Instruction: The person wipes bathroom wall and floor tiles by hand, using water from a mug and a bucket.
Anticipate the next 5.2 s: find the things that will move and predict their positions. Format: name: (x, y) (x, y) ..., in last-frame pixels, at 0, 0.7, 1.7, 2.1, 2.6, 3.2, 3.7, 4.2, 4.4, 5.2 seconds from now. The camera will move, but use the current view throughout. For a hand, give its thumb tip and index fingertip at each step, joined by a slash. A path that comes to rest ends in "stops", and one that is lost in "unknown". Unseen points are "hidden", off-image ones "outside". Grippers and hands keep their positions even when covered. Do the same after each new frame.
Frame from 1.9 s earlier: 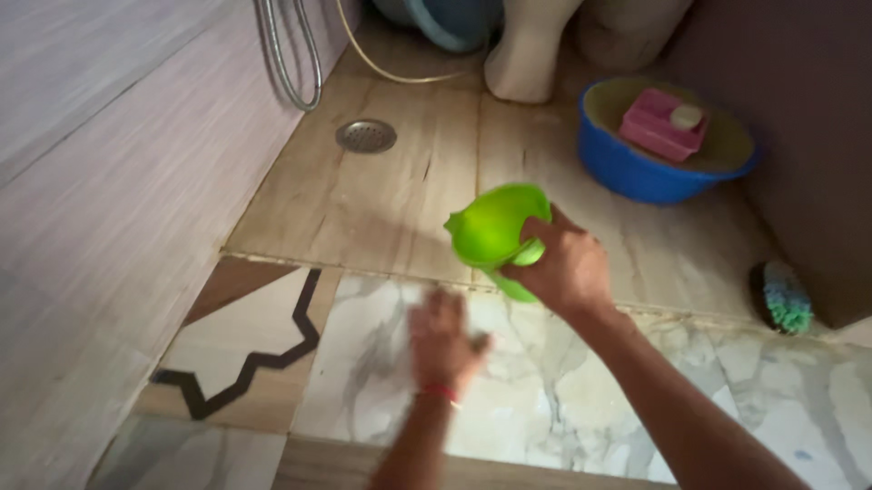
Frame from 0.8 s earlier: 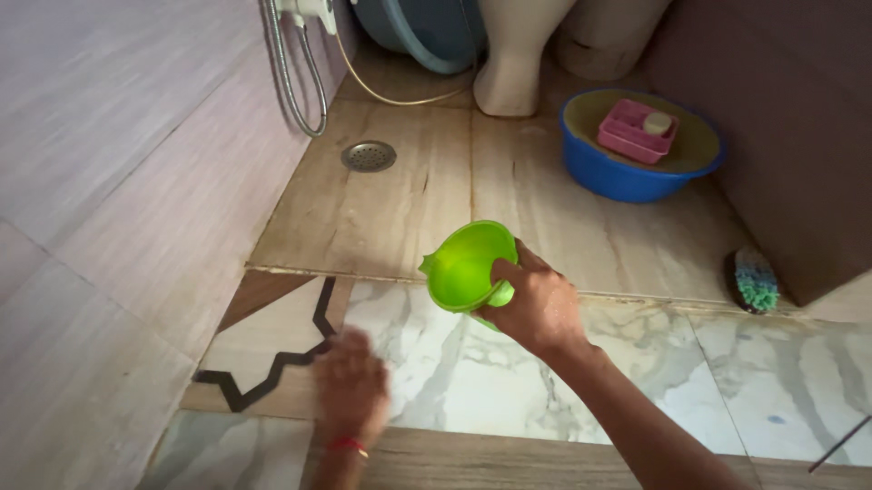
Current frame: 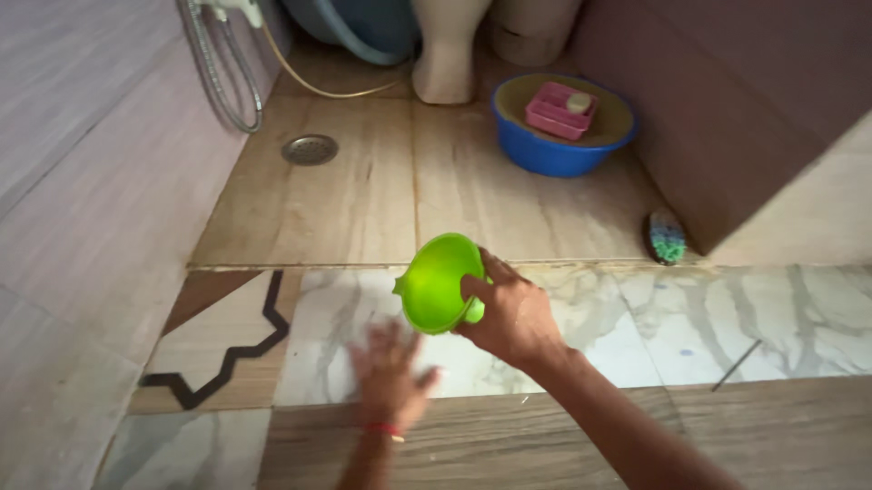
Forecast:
green plastic mug: (443, 284) (459, 306) (564, 252) (573, 244) (578, 247) (578, 241) (595, 242) (597, 240) (598, 236) (641, 242)
left hand: (441, 372)/(417, 330) (462, 360)/(452, 332) (539, 324)/(507, 281) (536, 295)/(488, 264) (550, 308)/(514, 266) (584, 309)/(560, 266) (561, 315)/(528, 273) (527, 326)/(504, 280) (509, 329)/(486, 284) (528, 327)/(528, 293)
right hand: (453, 323)/(461, 291) (462, 338)/(476, 309) (567, 280)/(583, 257) (575, 275)/(588, 249) (584, 277)/(592, 251) (585, 269)/(588, 247) (598, 273)/(606, 247) (601, 267)/(612, 245) (603, 266)/(611, 241) (637, 267)/(664, 243)

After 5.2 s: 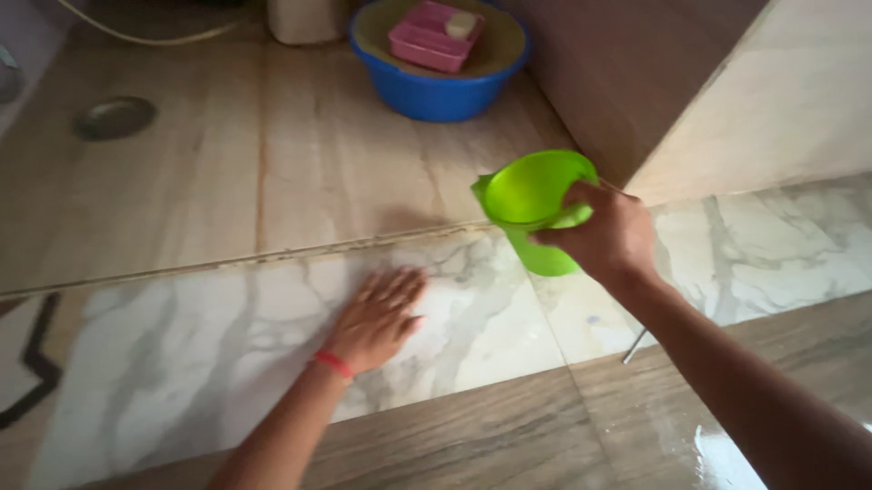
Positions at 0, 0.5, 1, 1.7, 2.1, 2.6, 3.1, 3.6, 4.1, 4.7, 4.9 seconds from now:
green plastic mug: (538, 206) (532, 224) (524, 240) (483, 280) (385, 267) (360, 261) (380, 259) (395, 240) (416, 233) (429, 234) (436, 235)
left hand: (420, 318)/(422, 275) (399, 286)/(332, 263) (429, 328)/(430, 293) (457, 315)/(441, 234) (390, 305)/(355, 274) (369, 303)/(333, 271) (387, 302)/(349, 273) (405, 285)/(370, 258) (427, 277)/(393, 253) (441, 277)/(408, 252) (447, 280)/(418, 252)
right hand: (533, 239)/(566, 205) (530, 259)/(564, 233) (523, 278)/(553, 254) (475, 310)/(510, 293) (420, 332)/(438, 302) (428, 333)/(461, 288) (409, 311)/(421, 279) (471, 269)/(478, 228) (484, 278)/(500, 247) (592, 256)/(620, 233) (502, 280)/(510, 252)

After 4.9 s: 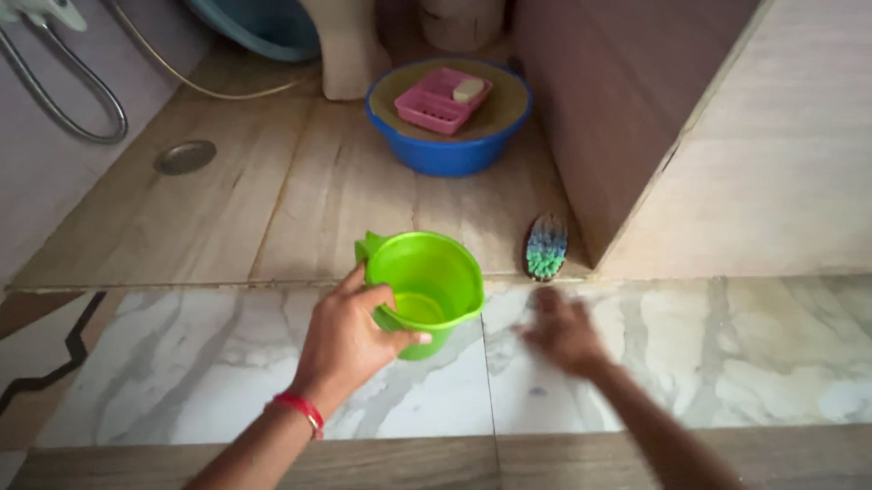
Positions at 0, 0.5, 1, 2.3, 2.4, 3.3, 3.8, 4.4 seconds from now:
green plastic mug: (421, 290) (431, 293) (437, 293) (421, 299) (419, 298) (369, 304) (394, 309) (403, 345)
left hand: (426, 339)/(400, 306) (431, 346)/(399, 315) (439, 342)/(413, 305) (422, 350)/(392, 318) (421, 349)/(391, 315) (367, 356)/(342, 316) (397, 353)/(372, 308) (400, 398)/(388, 349)
right hand: (523, 336)/(539, 305) (635, 313)/(665, 281) (551, 324)/(574, 291) (595, 304)/(632, 277) (555, 313)/(592, 279) (421, 337)/(438, 301) (513, 322)/(553, 299) (524, 333)/(559, 299)

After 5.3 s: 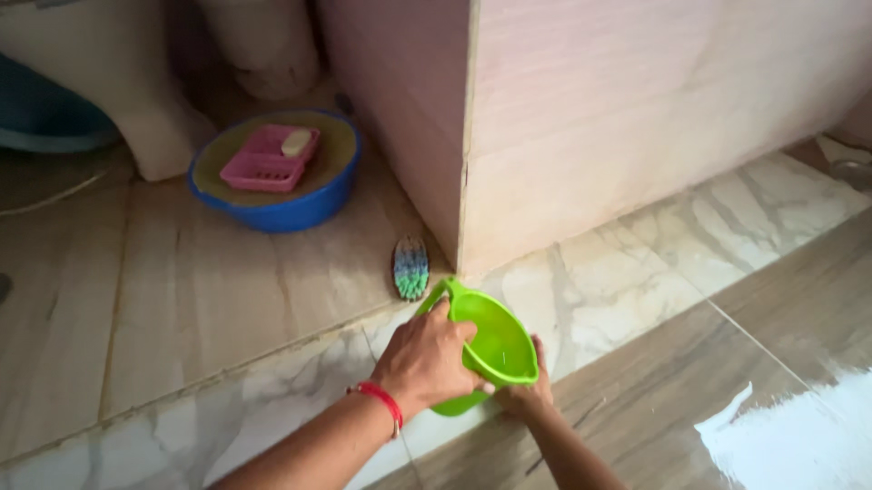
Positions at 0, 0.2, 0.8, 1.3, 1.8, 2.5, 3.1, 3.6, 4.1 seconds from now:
green plastic mug: (476, 347) (479, 337) (510, 311) (517, 308) (523, 308) (526, 307) (549, 301) (561, 295) (559, 302)
left hand: (487, 389)/(465, 349) (491, 372)/(468, 337) (537, 336)/(504, 309) (542, 321)/(511, 304) (547, 323)/(521, 304) (550, 322)/(524, 304) (575, 314)/(544, 298) (584, 310)/(551, 293) (584, 318)/(551, 299)
right hand: (481, 381)/(476, 346) (457, 397)/(450, 373) (495, 317)/(491, 285) (519, 310)/(523, 271) (530, 306)/(534, 266) (544, 312)/(544, 274) (545, 316)/(534, 283) (558, 299)/(564, 268) (580, 272)/(593, 243)

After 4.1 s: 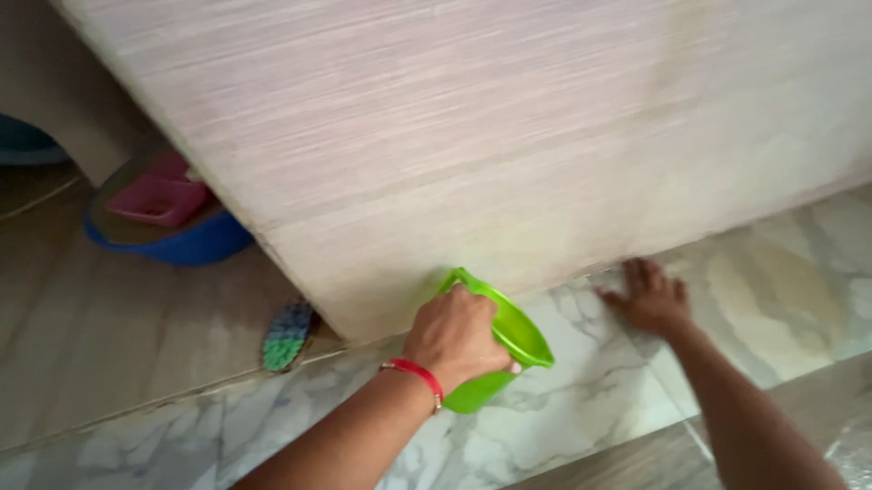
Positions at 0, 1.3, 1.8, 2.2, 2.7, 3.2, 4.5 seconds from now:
green plastic mug: (493, 340) (481, 344) (457, 369) (494, 354) (507, 345) (538, 356) (610, 362)
left hand: (514, 368)/(488, 333) (499, 373)/(469, 332) (477, 405)/(452, 359) (508, 392)/(491, 350) (529, 367)/(508, 341) (550, 398)/(522, 344) (635, 402)/(598, 350)
right hand: (599, 289)/(631, 255) (533, 328)/(552, 282) (506, 362)/(513, 310) (536, 368)/(548, 321) (533, 371)/(548, 324) (585, 377)/(617, 338) (569, 387)/(568, 359)

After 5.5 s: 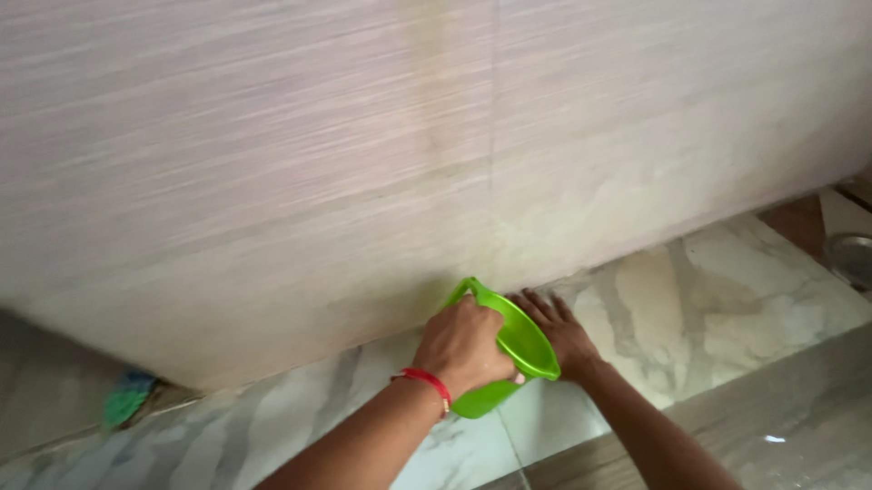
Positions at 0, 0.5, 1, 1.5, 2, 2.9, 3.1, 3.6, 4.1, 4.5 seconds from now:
green plastic mug: (500, 348) (537, 345) (542, 361) (510, 358) (492, 361) (492, 353) (493, 352) (509, 350) (543, 363) (545, 374)
left hand: (519, 378)/(496, 337) (553, 380)/(528, 340) (561, 400)/(536, 355) (519, 397)/(502, 351) (503, 397)/(488, 353) (503, 384)/(492, 343) (507, 383)/(497, 346) (527, 382)/(520, 348) (558, 399)/(549, 359) (564, 406)/(558, 366)
right hand: (518, 365)/(511, 311) (578, 324)/(608, 284) (647, 333)/(674, 302) (523, 384)/(532, 329) (550, 383)/(582, 347) (492, 379)/(508, 333) (531, 367)/(562, 323) (553, 370)/(582, 329) (597, 386)/(637, 354) (498, 421)/(527, 393)

